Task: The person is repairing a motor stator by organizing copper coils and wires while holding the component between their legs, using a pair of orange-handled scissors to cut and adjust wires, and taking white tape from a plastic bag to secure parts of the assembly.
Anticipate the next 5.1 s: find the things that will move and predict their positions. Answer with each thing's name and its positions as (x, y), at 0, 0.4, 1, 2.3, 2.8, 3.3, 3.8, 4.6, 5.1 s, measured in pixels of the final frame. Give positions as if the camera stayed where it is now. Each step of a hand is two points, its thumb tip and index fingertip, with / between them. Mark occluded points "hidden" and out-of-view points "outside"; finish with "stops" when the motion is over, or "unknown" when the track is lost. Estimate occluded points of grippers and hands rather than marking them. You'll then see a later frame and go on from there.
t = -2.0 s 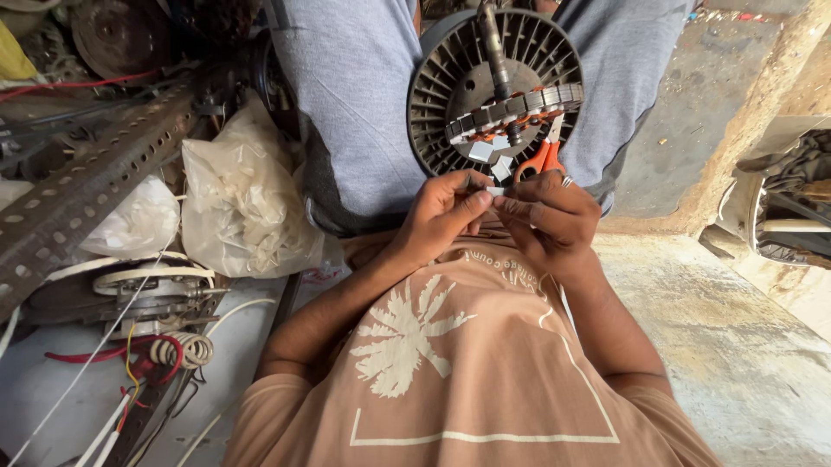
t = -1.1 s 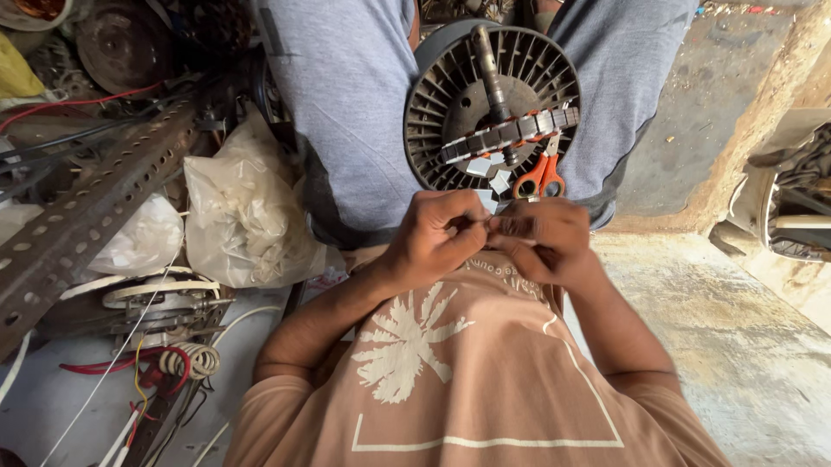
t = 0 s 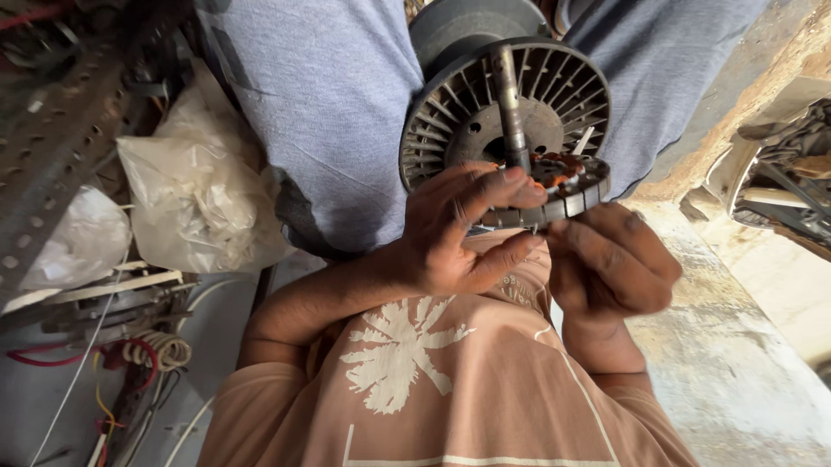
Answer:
motor stator with copper coils and shaft: (532, 189) (517, 197) (521, 193) (545, 206) (545, 206) (545, 206) (551, 194) (528, 179) (533, 180)
small white insulation paper piece: (536, 228) (530, 205) hidden hidden hidden hidden hidden hidden hidden
small white insulation paper piece: hidden hidden hidden (518, 267) (517, 284) (522, 278) (552, 209) (537, 191) hidden
left hand: (540, 241)/(520, 170) (531, 235)/(481, 154) (506, 237)/(464, 190) (520, 283)/(517, 262) (512, 291)/(505, 295) (513, 282)/(505, 287) (527, 212)/(532, 162) (537, 219)/(511, 181) (525, 225)/(526, 193)
right hand: (552, 224)/(564, 221) (554, 224)/(597, 222) (589, 219)/(634, 207) (528, 271)/(527, 264) (532, 270)/(535, 275) (525, 285)/(540, 277) (545, 209)/(575, 219) (551, 201)/(598, 185) (576, 225)/(616, 202)

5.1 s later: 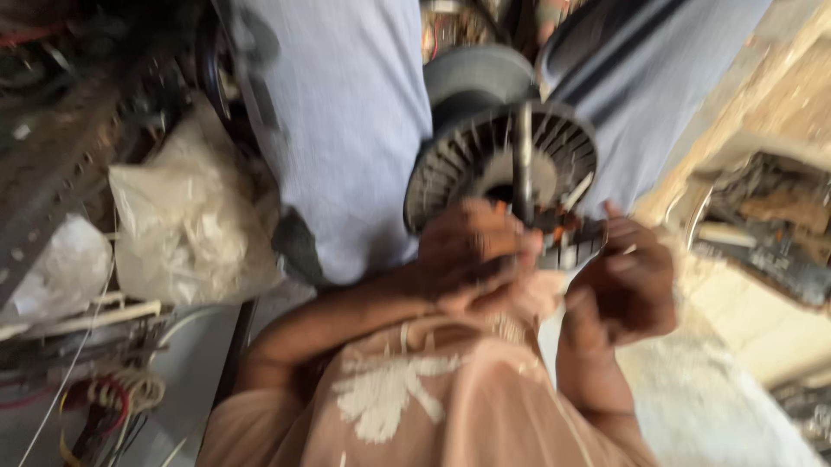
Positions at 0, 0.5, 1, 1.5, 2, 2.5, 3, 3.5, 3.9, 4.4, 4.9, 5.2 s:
small white insulation paper piece: hidden hidden hidden (510, 289) (506, 308) (502, 307) (556, 272) (539, 273) (534, 272) hidden hidden hidden
left hand: (525, 274)/(531, 250) (476, 339)/(473, 309) (480, 291)/(480, 283) (504, 297)/(506, 291) (503, 323)/(496, 320) (497, 312)/(487, 317) (537, 300)/(554, 240) (543, 282)/(540, 238) (533, 273)/(525, 226) (524, 274)/(505, 229) (514, 271)/(491, 247) (510, 265)/(488, 244)
right hand: (572, 277)/(605, 256) (508, 264)/(516, 260) (508, 270)/(519, 264) (518, 307)/(522, 309) (509, 298)/(512, 298) (509, 320)/(519, 315) (544, 268)/(571, 282) (547, 265)/(561, 265) (551, 262)/(561, 277) (543, 266)/(567, 296) (544, 267)/(562, 280) (530, 263)/(548, 276)

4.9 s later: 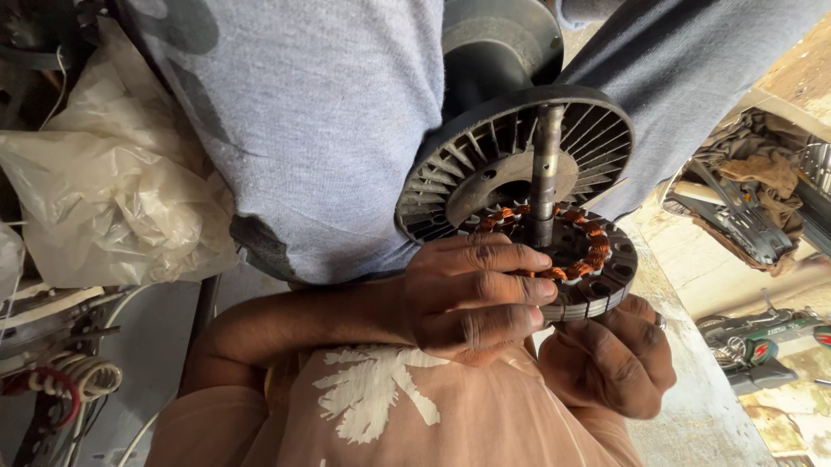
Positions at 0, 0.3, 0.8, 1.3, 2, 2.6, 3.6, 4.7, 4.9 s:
motor stator with copper coils and shaft: (548, 262) (543, 262) (538, 263) (538, 264) (550, 293) (571, 276) (571, 276) (570, 290) (559, 268)
small white insulation paper piece: hidden hidden hidden hidden hidden (520, 282) (489, 331) (583, 344) (569, 331)
left hand: (545, 326)/(533, 314) (541, 317)/(527, 308) (540, 326)/(523, 312) (539, 326)/(519, 301) (542, 345)/(545, 338) (475, 333)/(477, 334) (483, 345)/(475, 348) (575, 399)/(618, 363) (575, 350)/(601, 333)
right hand: (570, 307)/(589, 325) (559, 306)/(579, 328) (553, 318)/(598, 316) (551, 319)/(595, 318) (598, 377)/(641, 347) (518, 282)/(530, 277) (496, 318)/(490, 325) (572, 350)/(604, 344) (577, 322)/(597, 329)

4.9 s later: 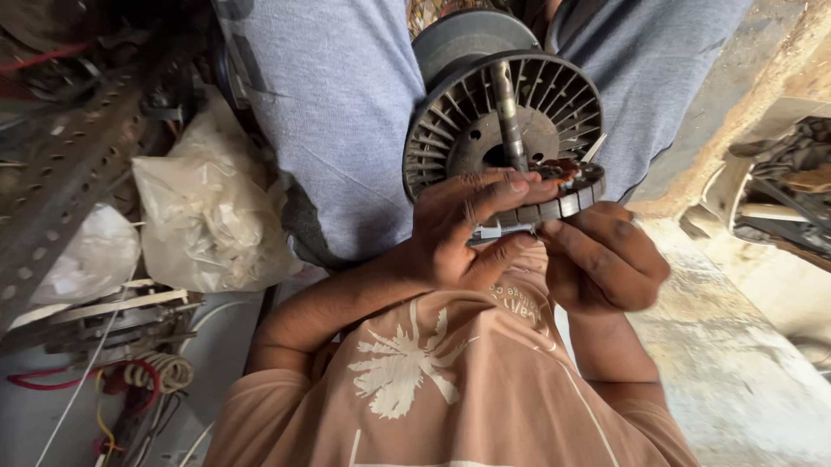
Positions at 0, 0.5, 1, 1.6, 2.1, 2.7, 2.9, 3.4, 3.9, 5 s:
small white insulation paper piece: (535, 230) (528, 205) hidden hidden hidden hidden hidden hidden hidden hidden
small white insulation paper piece: hidden hidden hidden hidden (521, 236) (499, 271) (504, 277) (563, 233) (546, 206) hidden
left hand: (539, 239)/(527, 184) (531, 232)/(506, 159) (508, 221)/(493, 167) (457, 266)/(453, 257) (489, 258)/(483, 245) (496, 278)/(490, 282) (499, 284)/(490, 287) (530, 249)/(540, 233) (545, 217)/(547, 148) (546, 241)/(543, 173)
right hand: (541, 221)/(557, 221) (542, 215)/(572, 194) (565, 239)/(588, 229) (500, 248)/(492, 236) (523, 239)/(526, 233) (513, 269)/(512, 274) (508, 269)/(508, 278) (553, 238)/(582, 238) (549, 211)/(572, 198) (536, 242)/(556, 239)

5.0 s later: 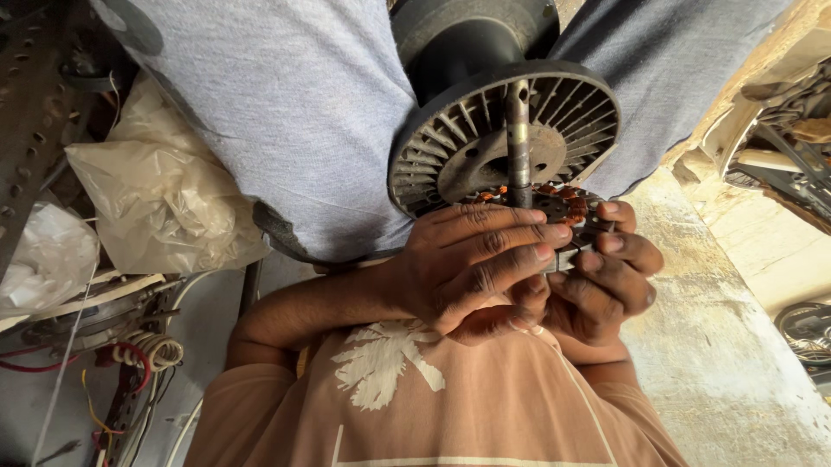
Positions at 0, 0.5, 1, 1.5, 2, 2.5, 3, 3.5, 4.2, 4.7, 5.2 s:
motor stator with copper coils and shaft: (530, 228) (524, 228) (526, 231) (531, 238) (546, 272) (546, 287) (546, 287) (546, 287) (562, 276) (549, 256) (546, 239)
small white insulation paper piece: (487, 216) (487, 216) (487, 216) (487, 216) (487, 216) (492, 239) (484, 239) (471, 243) (537, 214) (538, 233) (532, 249)
left hand: (544, 313)/(550, 249) (542, 297)/(540, 237) (541, 280)/(524, 245) (534, 292)/(499, 276) (502, 298)/(477, 286) (480, 288)/(486, 279) (484, 320)/(478, 318) (475, 303)/(465, 308) (537, 312)/(583, 275) (556, 285)/(554, 258) (551, 274)/(537, 247)
right hand: (532, 289)/(554, 283) (534, 293)/(588, 274) (552, 271)/(654, 251) (554, 271)/(630, 272) (508, 273)/(516, 266) (503, 310)/(504, 323) (500, 284)/(505, 292) (493, 315)/(498, 319) (555, 275)/(585, 285) (564, 264)/(592, 275) (561, 254)/(574, 252)

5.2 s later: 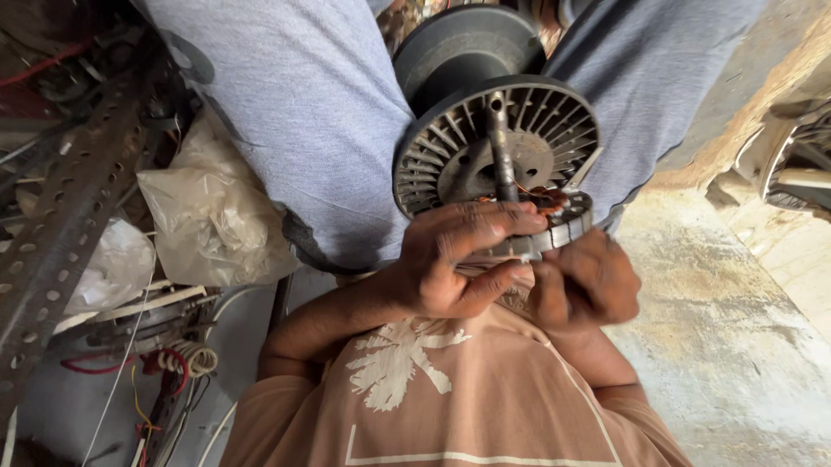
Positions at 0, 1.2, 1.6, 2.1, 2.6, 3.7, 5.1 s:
motor stator with copper coils and shaft: (515, 227) (499, 233) (507, 232) (522, 176) (514, 276) (542, 299) (532, 255)
left hand: (527, 262)/(495, 224) (499, 274)/(463, 233) (496, 277)/(473, 213) (485, 206)/(471, 139) (437, 300)/(468, 240) (464, 339)/(502, 282) (477, 278)/(483, 250)
right hand: (543, 250)/(555, 247) (514, 255)/(556, 234) (524, 251)/(567, 231) (358, 353)/(334, 376) (223, 286)/(223, 274) (264, 254)/(262, 241) (246, 343)/(235, 331)

